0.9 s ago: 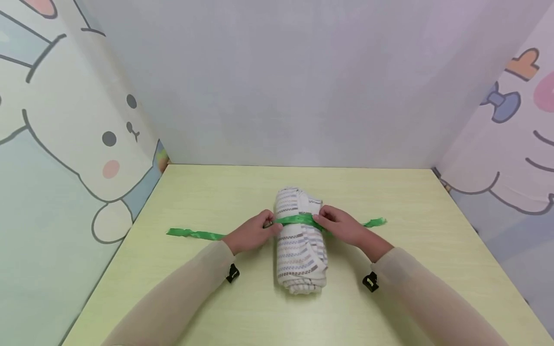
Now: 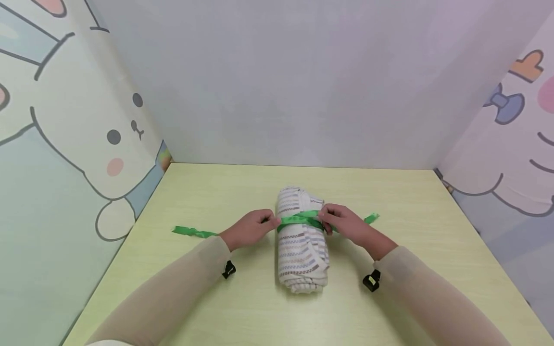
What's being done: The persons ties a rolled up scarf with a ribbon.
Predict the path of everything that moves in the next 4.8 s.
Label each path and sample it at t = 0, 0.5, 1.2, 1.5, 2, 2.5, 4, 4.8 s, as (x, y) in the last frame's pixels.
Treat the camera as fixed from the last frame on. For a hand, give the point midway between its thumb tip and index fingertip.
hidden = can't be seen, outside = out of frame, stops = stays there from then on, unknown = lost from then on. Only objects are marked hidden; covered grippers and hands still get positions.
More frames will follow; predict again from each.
left hand: (275, 228) (273, 222) (263, 230) (262, 230) (258, 231) (261, 231) (256, 238) (270, 231)
right hand: (323, 221) (325, 216) (329, 224) (332, 224) (334, 224) (330, 226) (326, 237) (333, 221)

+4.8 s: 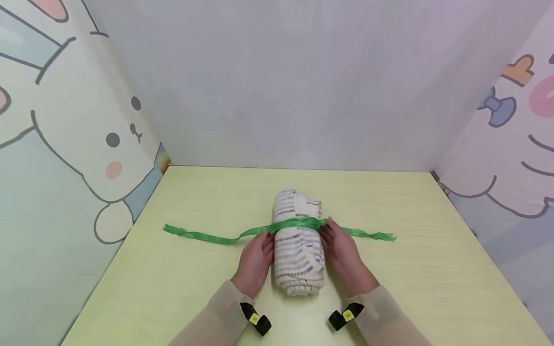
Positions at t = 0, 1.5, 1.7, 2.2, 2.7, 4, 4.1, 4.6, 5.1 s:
left hand: (268, 232) (258, 210) (257, 209) (263, 206) (275, 205) (291, 197) (292, 198) (291, 212) (291, 224)
right hand: (331, 222) (336, 206) (337, 206) (331, 204) (315, 205) (289, 196) (290, 195) (289, 202) (288, 211)

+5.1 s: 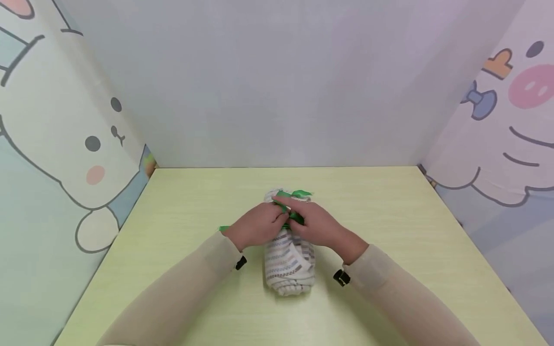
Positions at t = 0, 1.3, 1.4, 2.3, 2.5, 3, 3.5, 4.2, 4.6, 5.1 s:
left hand: (284, 223) (283, 220) (284, 217) (279, 193) (276, 190) (274, 185) (277, 188) (275, 185) (275, 185) (269, 188)
right hand: (281, 211) (283, 211) (285, 210) (288, 204) (289, 201) (300, 207) (285, 209) (303, 202) (307, 195) (314, 196)

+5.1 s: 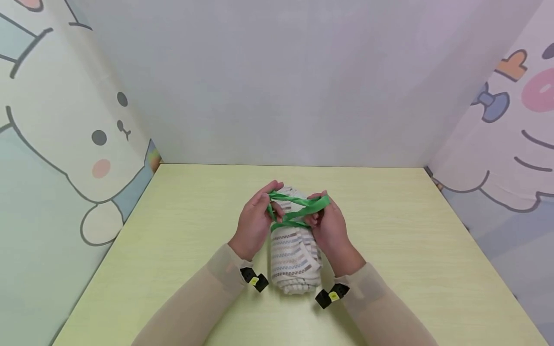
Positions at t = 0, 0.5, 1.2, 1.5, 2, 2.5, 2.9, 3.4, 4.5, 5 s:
left hand: (273, 187) (269, 194) (262, 210) (240, 209) (223, 222) (217, 227) (223, 227) (268, 212) (265, 221) (266, 223)
right hand: (319, 196) (325, 203) (336, 215) (345, 214) (355, 224) (360, 222) (351, 215) (314, 216) (323, 215) (318, 219)

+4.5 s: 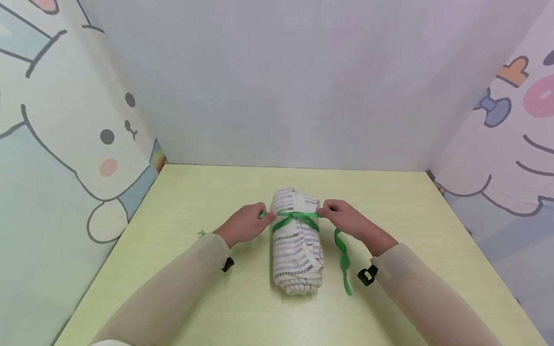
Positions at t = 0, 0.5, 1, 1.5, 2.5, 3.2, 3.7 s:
left hand: (268, 221) (269, 223) (273, 220) (270, 224) (236, 223) (204, 224) (191, 225)
right hand: (326, 216) (321, 220) (317, 219) (322, 223) (349, 227) (370, 220) (383, 228)

